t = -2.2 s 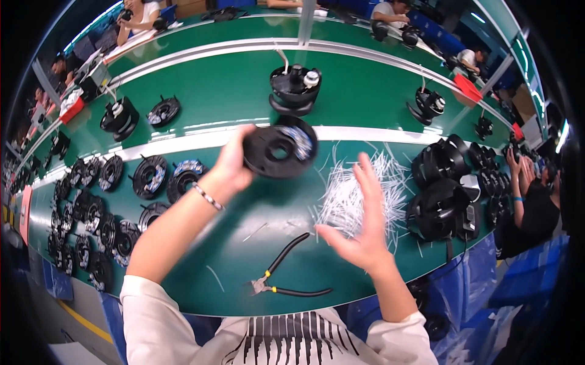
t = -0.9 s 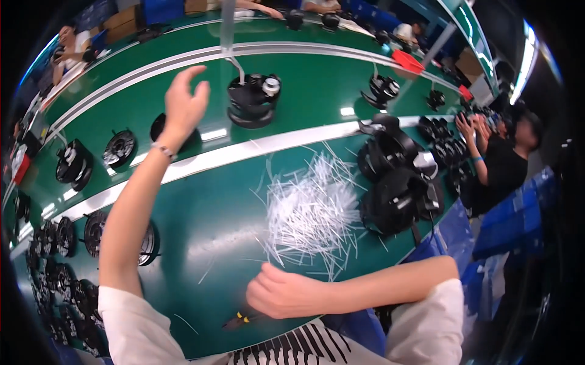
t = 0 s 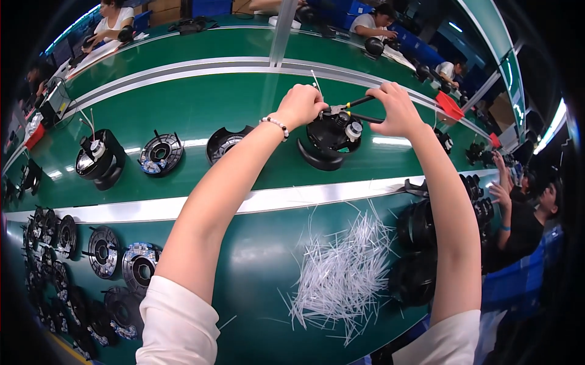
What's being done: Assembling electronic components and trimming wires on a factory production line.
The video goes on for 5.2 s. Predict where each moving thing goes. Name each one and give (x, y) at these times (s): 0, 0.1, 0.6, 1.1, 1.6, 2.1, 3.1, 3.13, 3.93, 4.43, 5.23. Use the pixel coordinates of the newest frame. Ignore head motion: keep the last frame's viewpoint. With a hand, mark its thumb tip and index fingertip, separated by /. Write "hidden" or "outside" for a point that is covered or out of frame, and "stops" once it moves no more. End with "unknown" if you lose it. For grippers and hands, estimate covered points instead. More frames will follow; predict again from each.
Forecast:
black and yellow cutting pliers: (349, 109) (348, 110) (356, 113) (439, 107) (252, 354) (253, 360) stops
black disc with blue circuit board: (161, 154) (161, 154) (161, 154) (161, 154) (204, 174) (177, 334) (171, 313) (170, 312) (216, 327) (216, 353) (214, 356)
black plastic ring: hidden hidden hidden hidden hidden (427, 281) (268, 350) (266, 351) (223, 317) (236, 338) (228, 328)
left hand: (325, 106)/(319, 106) (327, 106)/(322, 106) (339, 101)/(333, 100) (233, 109)/(223, 102) (197, 151)/(195, 137) (149, 318)/(154, 300) (166, 305)/(157, 288) (167, 304)/(158, 288) (169, 293)/(208, 283) (185, 301)/(232, 295) (188, 306)/(240, 290)
right hand: (377, 120)/(372, 93) (375, 120)/(369, 93) (383, 124)/(379, 105) (447, 135)/(452, 107) (277, 362)/(281, 332) (416, 277)/(425, 287) outside/(256, 320) outside/(258, 319) (211, 349)/(258, 276) outside/(273, 298) (224, 354)/(256, 296)

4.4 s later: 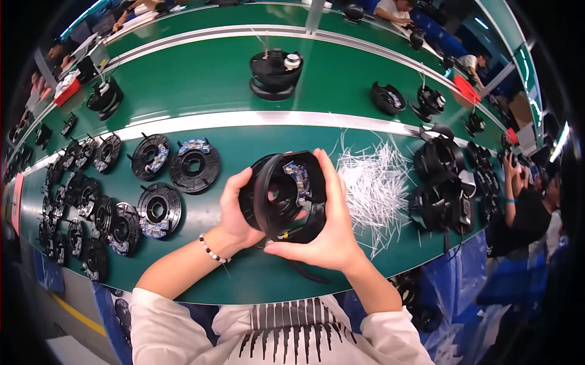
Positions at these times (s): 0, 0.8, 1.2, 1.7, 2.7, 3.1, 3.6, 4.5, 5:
black and yellow cutting pliers: (297, 265) (297, 265) (297, 265) (297, 265) (297, 265) (297, 265) (297, 265) (297, 265) (309, 246)
black disc with blue circuit board: (274, 194) (271, 190) (310, 178) (317, 167) (342, 202) (335, 173) (351, 142) (311, 67) (360, 67)
black plastic ring: (289, 196) (273, 191) (325, 175) (317, 171) (338, 198) (331, 170) (349, 142) (313, 67) (360, 67)
left hand: (246, 164)/(289, 163) (250, 164)/(294, 163) (248, 166)/(281, 145) (270, 124)/(300, 143) (325, 217)/(323, 185) (312, 150)/(311, 139) (316, 114)/(317, 127) (279, 93)/(276, 75) (392, 98)/(375, 99)
right hand: (274, 246)/(327, 151) (265, 235)/(314, 149) (254, 222)/(315, 151) (330, 190)/(333, 172) (330, 217)/(353, 182) (339, 193)/(345, 152) (336, 187)/(340, 156) (300, 283)/(289, 228) (320, 265)/(301, 237)

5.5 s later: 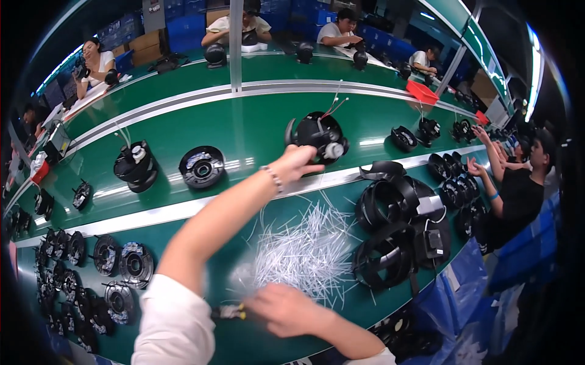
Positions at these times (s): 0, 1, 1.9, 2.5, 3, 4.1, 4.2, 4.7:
black and yellow cutting pliers: (243, 312) (271, 228) (212, 336) (226, 309) (240, 218) (256, 266) (253, 278) (210, 335)
black motor housing with wires: (318, 139) (227, 201) (132, 164) (199, 141) stops
black motor housing with wires: (136, 165) (136, 165) (136, 165) (197, 145) (206, 223) (253, 139) (267, 138) (267, 138)
black disc with blue circuit board: (81, 194) (81, 194) (81, 194) (81, 194) (81, 194) (81, 194) (81, 194) (152, 173)
left hand: (312, 154)/(308, 154) (198, 244)/(195, 206) (126, 169)/(135, 164) (200, 160)/(203, 155) (192, 252)/(203, 227) (238, 140)/(244, 154) (220, 135)/(225, 159) (143, 167)/(135, 157)
right hand: (269, 317)/(247, 299) (305, 242)/(290, 212) (244, 335)/(216, 320) (250, 315)/(233, 293) (267, 236)/(253, 204) (270, 277)/(265, 254) (267, 290)/(258, 267) (228, 347)/(213, 321)

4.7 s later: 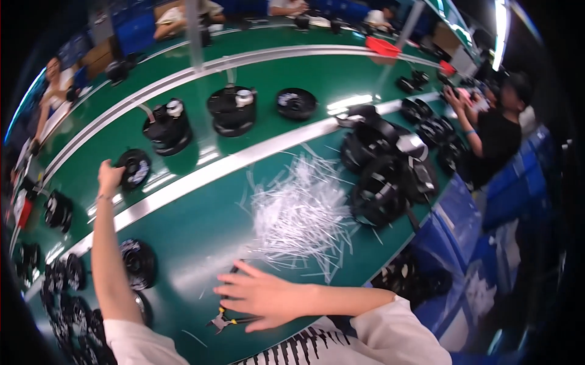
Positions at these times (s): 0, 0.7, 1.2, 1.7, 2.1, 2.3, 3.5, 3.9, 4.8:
black disc with blue circuit board: (133, 169) (110, 218) (141, 277) (139, 281) (151, 267) (173, 270) (190, 270) (197, 268) (140, 156)
black plastic ring: hidden (373, 143) (300, 188) (242, 285) (218, 276) (201, 284) (207, 260) (210, 260) (136, 157)
left hand: (124, 166)/(114, 159) (90, 224)/(84, 208) (130, 291)/(121, 268) (162, 280)/(146, 264) (157, 275)/(144, 259) (168, 276)/(151, 259) (157, 236)/(201, 225) (168, 241)/(205, 232) (141, 146)/(150, 149)
right hand: (252, 321)/(230, 297) (406, 142)/(406, 138) (345, 160)/(342, 148) (245, 301)/(221, 246) (228, 303)/(207, 234) (202, 297)/(209, 216) (217, 302)/(206, 215) (222, 298)/(206, 217) (274, 335)/(226, 299)

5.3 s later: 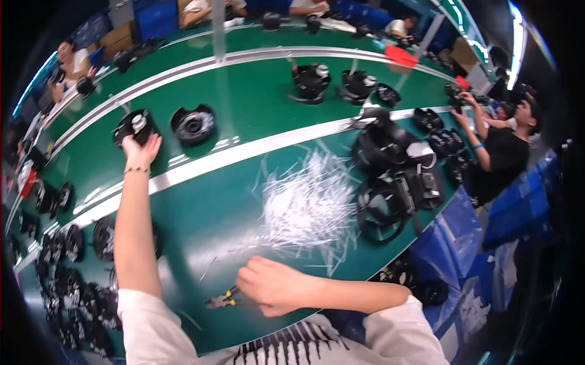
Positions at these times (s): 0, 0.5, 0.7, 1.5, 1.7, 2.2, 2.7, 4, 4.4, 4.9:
black and yellow cutting pliers: (232, 297) (276, 221) (247, 191) (248, 194) (255, 214) (226, 310) stops
black motor housing with wires: (133, 130) (153, 131) (182, 173) (170, 201) (153, 176) (161, 131) (200, 137) stops
black disc with blue circuit board: (65, 196) (65, 196) (65, 196) (65, 196) (65, 196) (65, 196) hidden (104, 172) (86, 182) (104, 227)
black plastic ring: (382, 210) (382, 210) (382, 210) (382, 210) (382, 210) (382, 210) (378, 212) (268, 237) (211, 229) (190, 191)
left hand: (131, 132)/(143, 132) (148, 155)/(158, 147) (174, 203)/(184, 185) (181, 215)/(185, 191) (175, 182)/(182, 167) (166, 120)/(182, 121) (88, 158)/(96, 159) (109, 167)/(108, 172) (109, 173)/(111, 170) (152, 219)/(136, 202)
right hand: (264, 303)/(243, 282) (293, 263)/(287, 211) (273, 224)/(272, 177) (272, 225)/(268, 184) (276, 250)/(269, 207) (256, 327)/(234, 301) (382, 226)/(396, 204) (305, 231)/(294, 210) (209, 239)/(198, 191) (171, 196)/(199, 164)

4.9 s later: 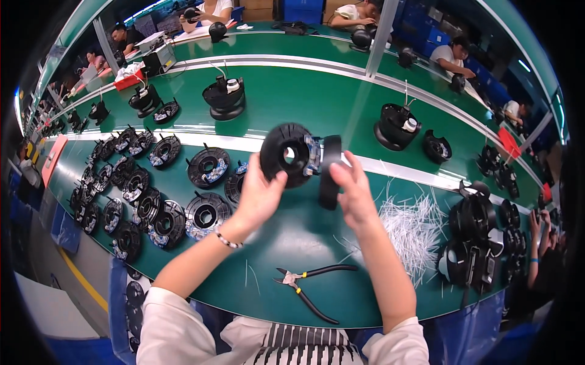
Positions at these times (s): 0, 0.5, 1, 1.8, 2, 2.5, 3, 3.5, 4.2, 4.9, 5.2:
black and yellow cutting pliers: (304, 283) (304, 283) (304, 283) (304, 283) (304, 283) (304, 283) (304, 283) (304, 283) (304, 283) (431, 210) (409, 181)
black disc with blue circuit board: (290, 155) (277, 199) (273, 207) (272, 212) (270, 210) (279, 210) (336, 211) (365, 226) (380, 126) (402, 133) (402, 133)
black plastic ring: (331, 172) (285, 194) (280, 208) (278, 212) (277, 209) (282, 209) (334, 212) (363, 219) (379, 126) (402, 133) (402, 133)
black motor housing with wires: (224, 97) (224, 97) (224, 97) (224, 97) (224, 97) (224, 97) (224, 97) (224, 97) (224, 97) (373, 122) (373, 162)
left hand: (285, 174)/(276, 152) (253, 175)/(286, 173) (257, 180)/(290, 181) (269, 184)/(293, 188) (263, 175)/(296, 181) (271, 186)/(297, 186) (308, 171)/(341, 194) (345, 235)/(351, 202) (378, 144)/(384, 133) (350, 144)/(357, 142) (337, 180)/(346, 169)
right hand: (328, 167)/(346, 154) (267, 227)/(314, 160) (276, 247)/(297, 167) (283, 245)/(293, 170) (281, 244)/(295, 170) (281, 247)/(300, 172) (338, 233)/(350, 202) (363, 240)/(375, 204) (325, 326)/(315, 277) (424, 256)/(443, 210) (413, 223)/(433, 183)

